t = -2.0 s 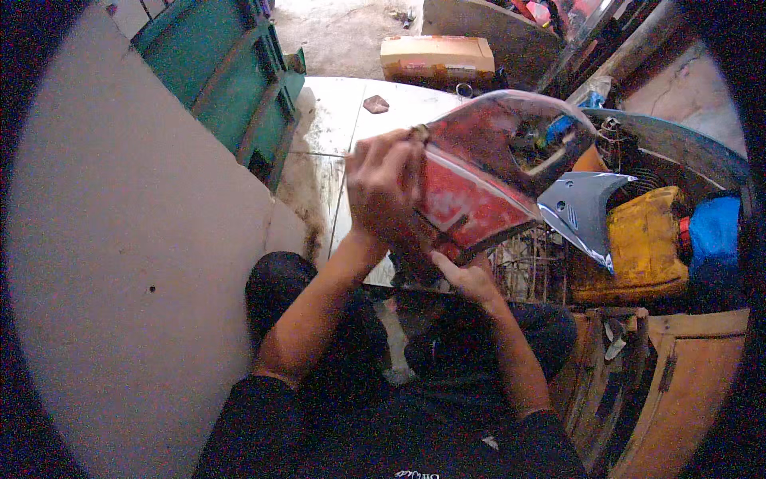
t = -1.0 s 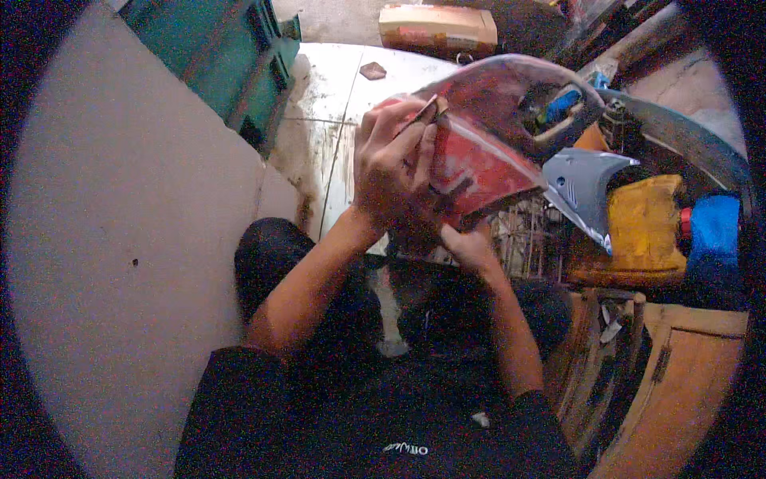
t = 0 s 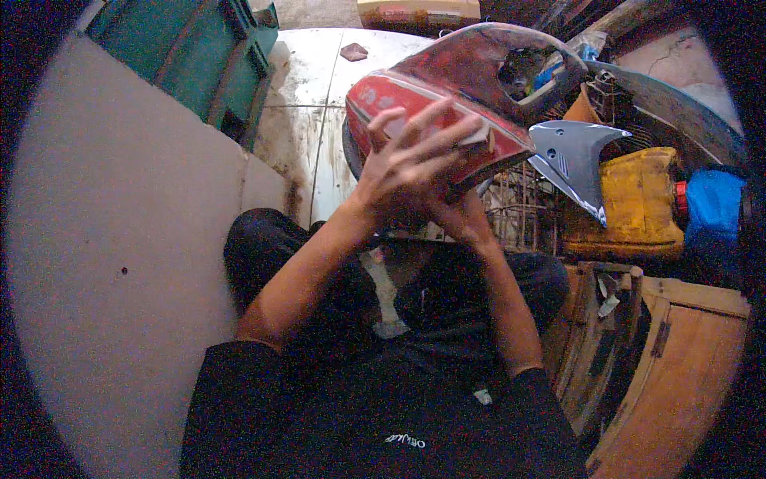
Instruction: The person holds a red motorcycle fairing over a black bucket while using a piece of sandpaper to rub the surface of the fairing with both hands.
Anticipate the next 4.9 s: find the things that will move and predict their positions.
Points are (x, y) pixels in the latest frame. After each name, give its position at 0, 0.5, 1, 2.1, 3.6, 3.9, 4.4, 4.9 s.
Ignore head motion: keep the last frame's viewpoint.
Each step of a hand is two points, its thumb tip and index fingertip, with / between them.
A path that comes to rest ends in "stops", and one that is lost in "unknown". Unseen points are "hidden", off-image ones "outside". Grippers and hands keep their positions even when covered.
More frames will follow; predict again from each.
red motorcycle fairing: (467, 105) (465, 109) (472, 113) (449, 112) (453, 111) (442, 108) (449, 105) (434, 104)
folded piece of sandpaper: (474, 134) (439, 101) (444, 95) (379, 71) (435, 107) (413, 77) (450, 134) (370, 67)
left hand: (448, 158)/(448, 148) (442, 152)/(449, 142) (444, 143)/(444, 136) (411, 112)/(411, 105) (430, 137)/(431, 130) (420, 121)/(417, 121) (435, 147)/(435, 137) (387, 96)/(391, 97)
right hand: (425, 180)/(433, 161) (426, 192)/(434, 168) (426, 188)/(437, 165) (424, 179)/(437, 169) (410, 189)/(424, 156) (406, 181)/(417, 158) (414, 176)/(425, 151) (407, 181)/(413, 163)

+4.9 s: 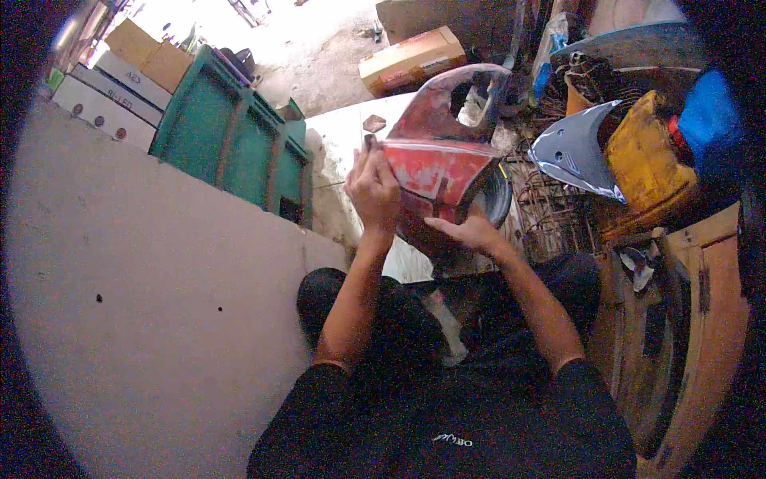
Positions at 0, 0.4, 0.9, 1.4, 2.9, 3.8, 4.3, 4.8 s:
red motorcycle fairing: (440, 153) (438, 154) (441, 150) (440, 146) (434, 149) (456, 164) (444, 167) (453, 182)
folded piece of sandpaper: (370, 144) (363, 146) (427, 166) (428, 154) (403, 147) (442, 128) (421, 115) (442, 90)
left hand: (389, 162)/(394, 161) (371, 157)/(377, 166) (421, 180)/(423, 179) (443, 186)/(441, 186) (418, 175)/(416, 174) (427, 150)/(432, 136) (426, 143)/(429, 140) (446, 130)/(447, 105)
right hand: (436, 226)/(440, 209) (430, 219)/(441, 200) (435, 225)/(437, 204) (432, 229)/(431, 204) (434, 210)/(435, 201) (420, 233)/(418, 199) (412, 236)/(412, 195) (414, 251)/(413, 221)

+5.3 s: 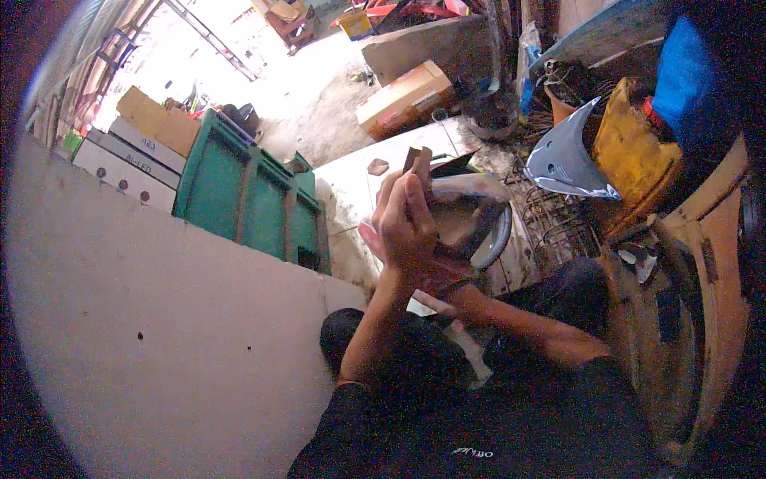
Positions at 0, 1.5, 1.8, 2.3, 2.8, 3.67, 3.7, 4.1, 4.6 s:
red motorcycle fairing: (448, 230) (439, 232) (434, 230) (431, 236) (425, 236) (430, 232) (429, 231) (433, 223) (442, 227)
folded piece of sandpaper: (418, 162) (396, 184) (398, 182) (401, 180) (388, 195) (387, 188) (387, 187) (383, 194) (401, 169)
left hand: (411, 177)/(418, 167) (386, 175)/(399, 181) (380, 178)/(393, 189) (374, 178)/(389, 191) (374, 188)/(383, 201) (363, 182)/(379, 202) (366, 182)/(379, 200) (374, 189)/(378, 202) (404, 181)/(411, 175)
right hand: (417, 290)/(412, 263) (437, 274)/(440, 254) (433, 277)/(434, 258) (435, 280)/(430, 263) (433, 285)/(430, 265) (432, 277)/(433, 259) (431, 276)/(432, 257) (432, 276)/(435, 252) (425, 276)/(424, 254)

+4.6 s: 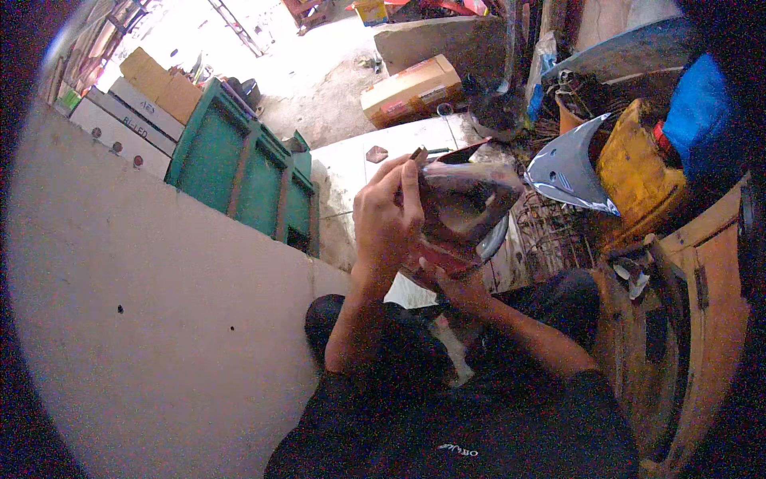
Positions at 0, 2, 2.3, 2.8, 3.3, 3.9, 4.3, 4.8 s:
red motorcycle fairing: (445, 223) (409, 247) (413, 240) (448, 228) (452, 224) (440, 221) (430, 227) (432, 220)
folded piece of sandpaper: (415, 159) (353, 172) (356, 167) (419, 188) (433, 185) (415, 170) (407, 176) (405, 175)
left hand: (418, 172)/(424, 166) (361, 187)/(360, 171) (356, 183)/(362, 168) (422, 201)/(419, 197) (421, 203)/(426, 176) (413, 191)/(418, 176) (417, 206)/(425, 192) (417, 207)/(423, 187)
right hand: (423, 270)/(424, 248) (429, 288)/(405, 288) (409, 297)/(394, 269) (419, 295)/(412, 273) (421, 288)/(418, 264) (418, 284)/(416, 261) (419, 290)/(409, 270) (423, 290)/(410, 268)

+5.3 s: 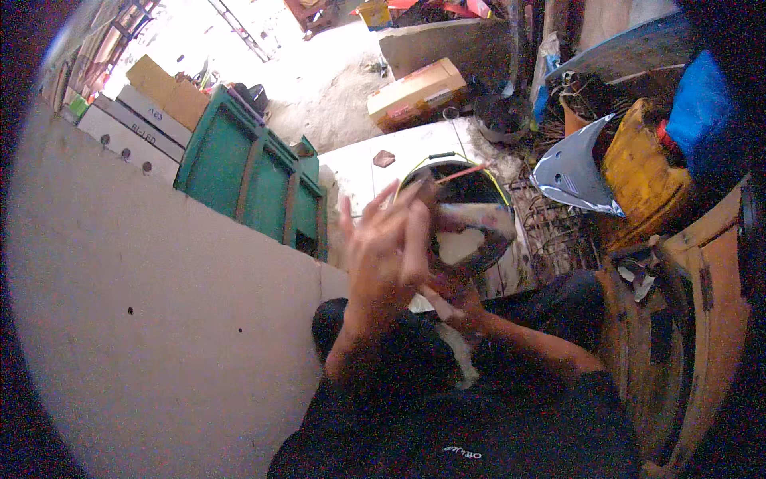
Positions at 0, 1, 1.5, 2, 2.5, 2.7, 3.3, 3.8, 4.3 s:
red motorcycle fairing: (448, 228) (491, 227) (493, 223) (493, 222) (423, 213) (480, 222) (425, 219) (420, 212) (475, 217)
folded piece of sandpaper: (421, 188) (488, 209) (491, 207) (498, 204) (508, 204) (479, 179) (517, 228) (505, 209) (472, 173)
left hand: (415, 210)/(420, 193) (466, 221)/(467, 196) (477, 223)/(476, 204) (473, 228)/(472, 215) (489, 235)/(490, 219) (486, 229)/(486, 211) (488, 236)/(485, 224) (472, 230)/(472, 216) (460, 199)/(461, 181)

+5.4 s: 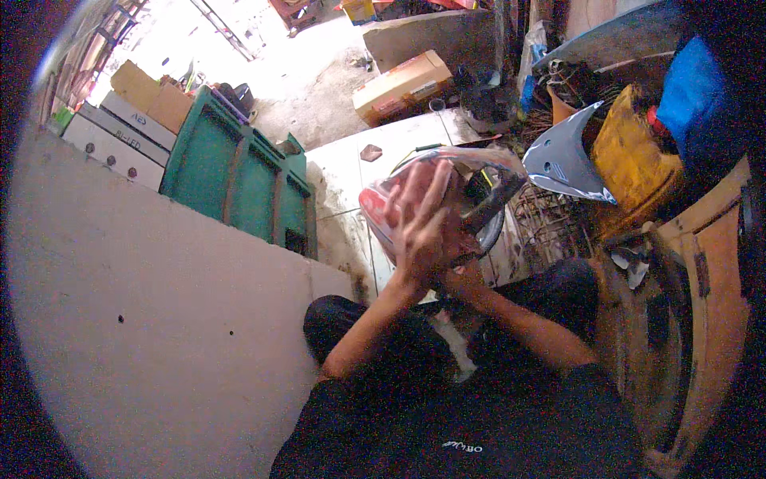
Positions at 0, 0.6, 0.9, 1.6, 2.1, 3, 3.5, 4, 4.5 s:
red motorcycle fairing: (457, 198) (452, 201) (453, 203) (444, 198) (456, 196) (451, 196) (443, 187) (445, 190) (451, 190)
folded piece of sandpaper: (448, 180) (430, 146) (433, 159) (416, 156) (455, 176) (451, 172) (423, 167) (419, 171) (431, 175)
left hand: (446, 201)/(446, 175) (445, 183)/(449, 161) (436, 182)/(439, 167) (428, 180)/(428, 156) (438, 196)/(440, 173) (431, 196)/(434, 169) (426, 198)/(427, 175) (425, 196)/(424, 169) (433, 203)/(429, 180)
right hand: (430, 256)/(431, 237) (433, 252)/(438, 239) (431, 248)/(431, 229) (440, 234)/(442, 213) (442, 228)/(448, 204) (441, 235)/(444, 216) (427, 242)/(439, 214) (425, 240)/(436, 214) (432, 245)/(436, 218)

